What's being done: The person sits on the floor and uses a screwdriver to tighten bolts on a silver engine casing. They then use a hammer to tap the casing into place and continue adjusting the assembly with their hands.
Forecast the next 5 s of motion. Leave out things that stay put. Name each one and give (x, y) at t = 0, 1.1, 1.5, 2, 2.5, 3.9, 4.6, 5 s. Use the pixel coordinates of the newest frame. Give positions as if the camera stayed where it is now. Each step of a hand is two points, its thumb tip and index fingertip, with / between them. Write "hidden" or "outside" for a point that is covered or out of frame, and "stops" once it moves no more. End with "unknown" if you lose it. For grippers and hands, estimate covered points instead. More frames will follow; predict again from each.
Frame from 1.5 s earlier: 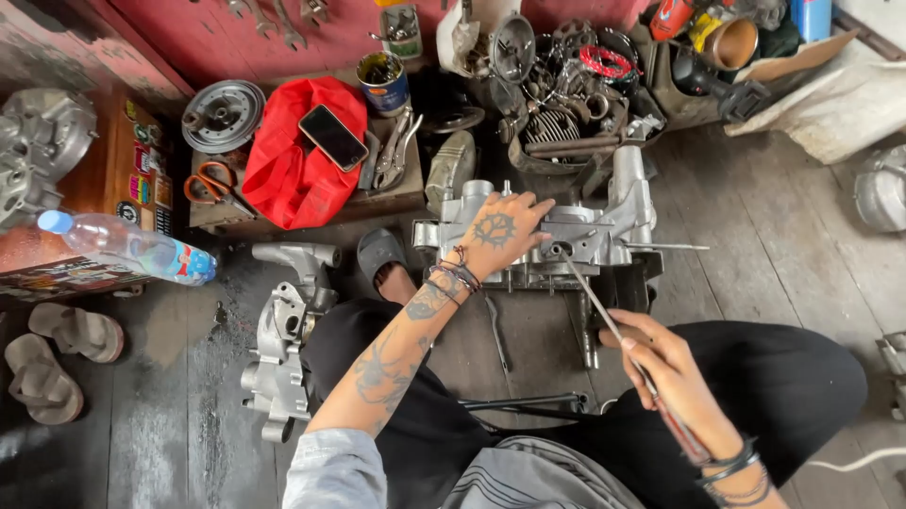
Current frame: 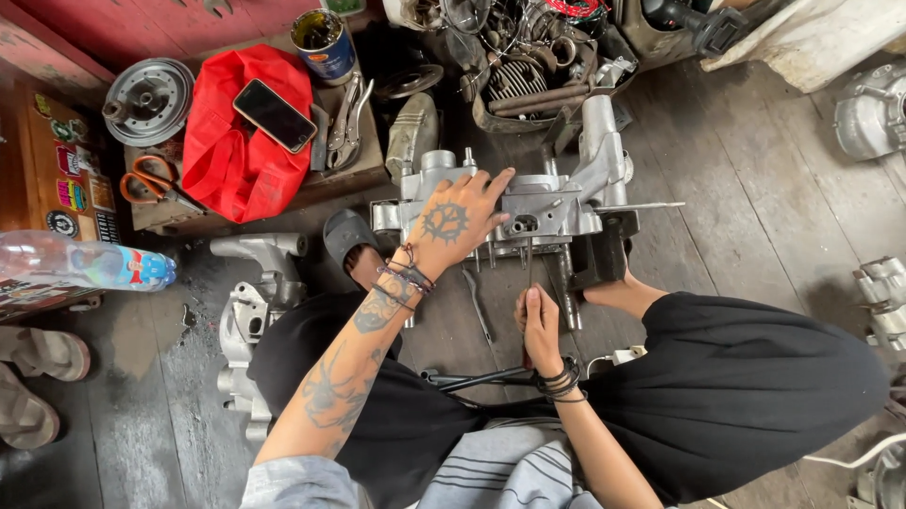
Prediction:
right hand: (537, 287)/(521, 310) (529, 280)/(512, 296) (532, 272)/(519, 284) (529, 273)/(522, 274) (526, 275)/(519, 276) (523, 281)/(517, 300) (530, 271)/(519, 292) (534, 266)/(522, 289)

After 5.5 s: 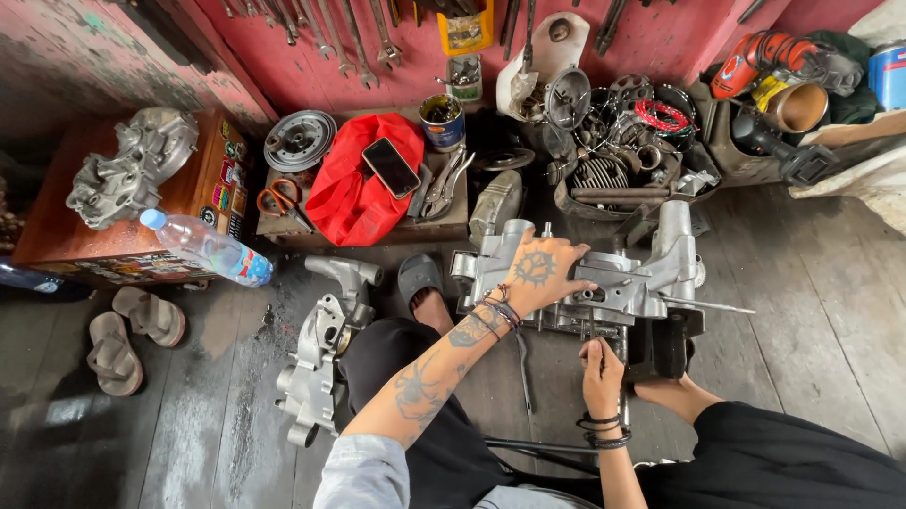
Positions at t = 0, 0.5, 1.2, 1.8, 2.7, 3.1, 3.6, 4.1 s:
long screwdriver with red-brown handle: (593, 342) (598, 343) (593, 339) (585, 343) (586, 342) (583, 344) (581, 347) (568, 356)
left hand: (597, 289)/(583, 251) (597, 286)/(584, 249) (592, 280)/(583, 249) (591, 283)/(582, 248) (580, 273)/(581, 249) (589, 278)/(584, 248) (592, 281)/(584, 250) (598, 296)/(620, 243)
right hand: (594, 342)/(582, 360) (601, 343)/(588, 360) (595, 338)/(581, 357) (591, 343)/(576, 362) (589, 344)/(576, 360) (586, 347)/(572, 354) (581, 352)/(566, 361) (570, 359)/(556, 372)

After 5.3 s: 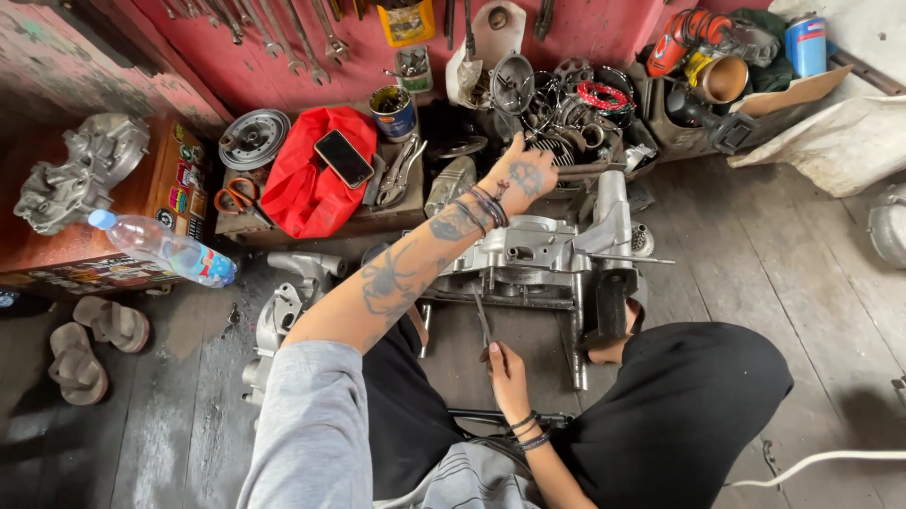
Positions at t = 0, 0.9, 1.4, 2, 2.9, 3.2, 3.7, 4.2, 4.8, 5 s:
long screwdriver with red-brown handle: (488, 339) (485, 338) (522, 331) (526, 315) (517, 315) (515, 311) (511, 315) (504, 319) stops
left hand: (533, 182)/(540, 182) (525, 252)/(576, 217) (543, 204)/(527, 195) (526, 248)/(523, 215) (525, 248)/(523, 217) (527, 249)/(526, 218) (530, 243)/(531, 216) (529, 243)/(531, 215) (531, 249)/(532, 220) (532, 250)/(531, 222)
right hand: (493, 346)/(484, 366) (492, 341)/(478, 363) (525, 332)/(516, 345) (532, 312)/(521, 318) (521, 310)/(506, 318) (522, 310)/(505, 312) (514, 310)/(510, 310) (516, 306)/(505, 309) (518, 298)/(504, 306) (522, 305)/(503, 320)

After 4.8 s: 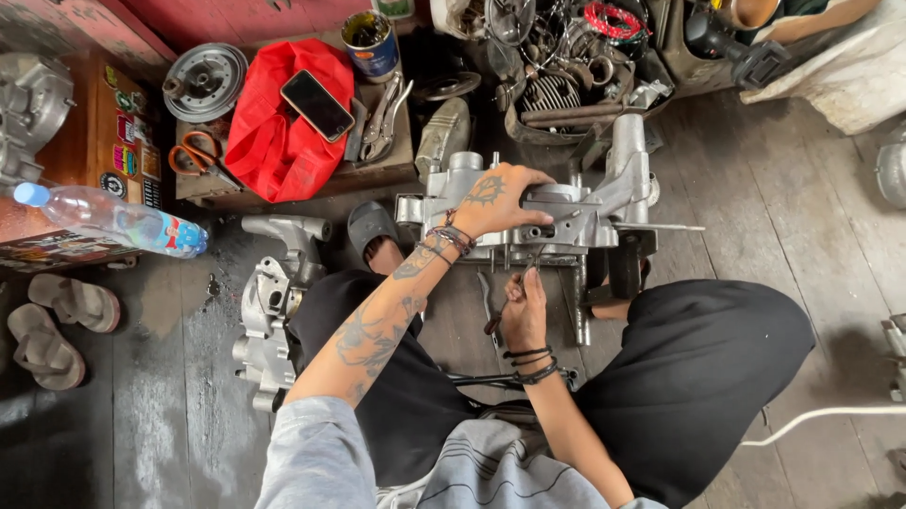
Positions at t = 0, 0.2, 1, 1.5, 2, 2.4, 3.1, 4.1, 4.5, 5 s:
long screwdriver with red-brown handle: (515, 293) (520, 297) (608, 237) (641, 150) (583, 117) (563, 117) (589, 184) (571, 121) (541, 122) (707, 200)
silver engine casing: (541, 212) (539, 209) (493, 196) (486, 191) (483, 188) (482, 189) (483, 191) (481, 187) (471, 174) (478, 169)
left hand: (555, 220)/(554, 184) (555, 221)/(552, 187) (524, 210)/(542, 185) (526, 206)/(544, 186) (529, 198)/(536, 181) (526, 195)/(532, 189) (526, 198)/(538, 179) (526, 207)/(541, 179) (511, 196)/(524, 168) (516, 195)/(534, 172)
right hand: (534, 269)/(518, 277) (540, 278)/(519, 294) (613, 225)/(625, 180) (607, 139)/(598, 160) (574, 138)/(572, 185) (557, 137)/(560, 183) (550, 195)/(561, 235) (544, 139)/(566, 184) (515, 144)/(540, 188) (733, 164)/(754, 200)

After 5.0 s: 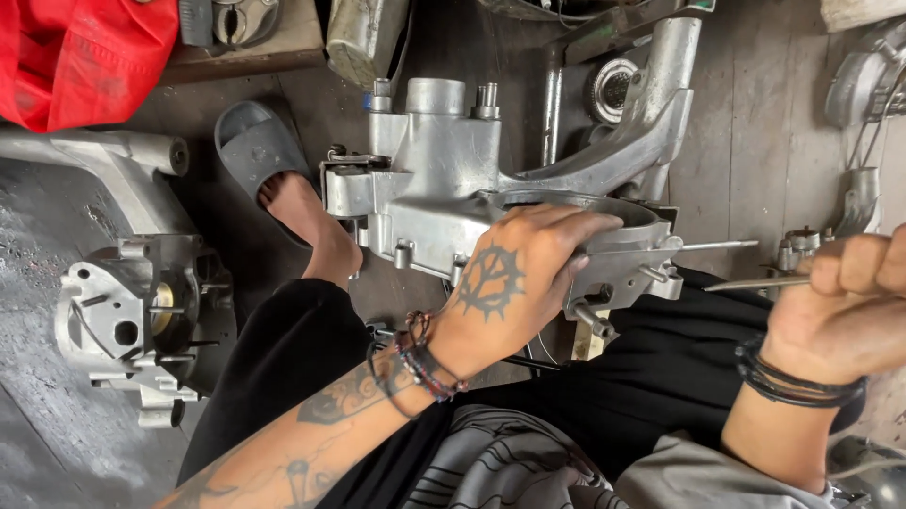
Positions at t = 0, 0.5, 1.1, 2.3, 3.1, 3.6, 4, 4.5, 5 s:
long screwdriver with red-brown handle: (835, 280) (786, 275) (767, 278) (801, 182) (748, 207) (777, 269) (742, 259) (894, 327) (811, 240)
silver engine casing: (510, 198) (535, 179) (528, 183) (505, 216) (505, 216) (510, 217) (516, 208) (525, 214) (525, 217)
left hand: (577, 260)/(616, 225) (586, 248)/(619, 216) (612, 269)/(651, 224) (698, 279)/(716, 175) (658, 286)/(652, 182) (630, 321)/(594, 225) (602, 263)/(596, 204) (608, 275)/(591, 229) (607, 280)/(590, 237)
right hand: outside/(903, 297) (855, 252)/(837, 277) (830, 259)/(824, 280) (793, 218)/(716, 228) (747, 235)/(678, 258) (758, 299)/(689, 288) (693, 277)/(630, 292) outside/(832, 343) (834, 272)/(738, 276)

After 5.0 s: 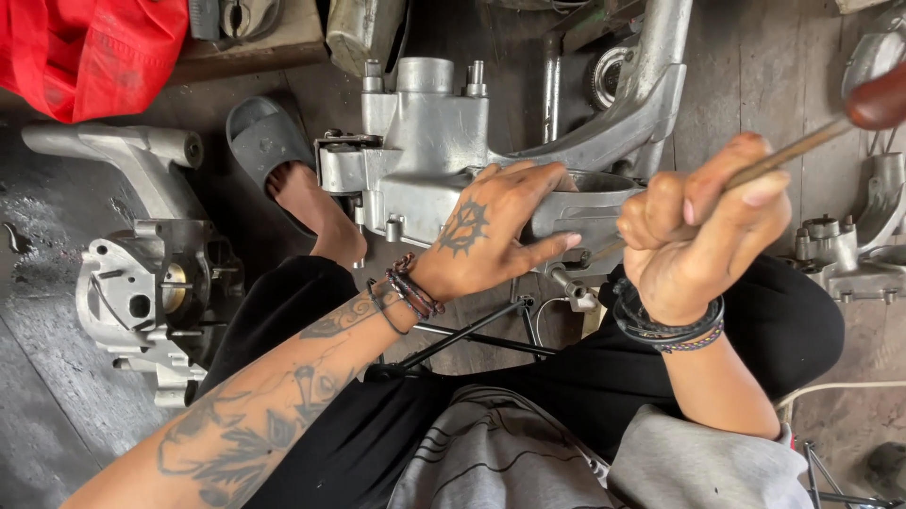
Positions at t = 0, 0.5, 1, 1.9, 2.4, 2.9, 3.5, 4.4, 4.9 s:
long screwdriver with red-brown handle: (757, 167) (837, 164) (794, 157) (761, 228) (749, 211) (745, 243) (772, 242) (773, 253) (750, 350)
silver engine casing: (503, 178) (530, 168) (544, 149) (538, 136) (538, 133) (541, 139) (541, 142) (548, 143) (548, 134)
left hand: (584, 238)/(568, 199) (590, 232)/(572, 202) (591, 232)/(572, 203) (595, 225)/(574, 195) (596, 220)/(577, 194) (595, 221)/(580, 196) (596, 224)/(576, 195) (595, 226)/(575, 200) (588, 217)/(582, 183)
right hand: (775, 191)/(697, 214) (847, 177)/(761, 203) (828, 153)/(758, 188) (889, 195)/(817, 236) (874, 175)/(798, 218) (902, 275)/(807, 282) outside/(788, 260) (846, 251)/(739, 271) (851, 348)/(799, 379)

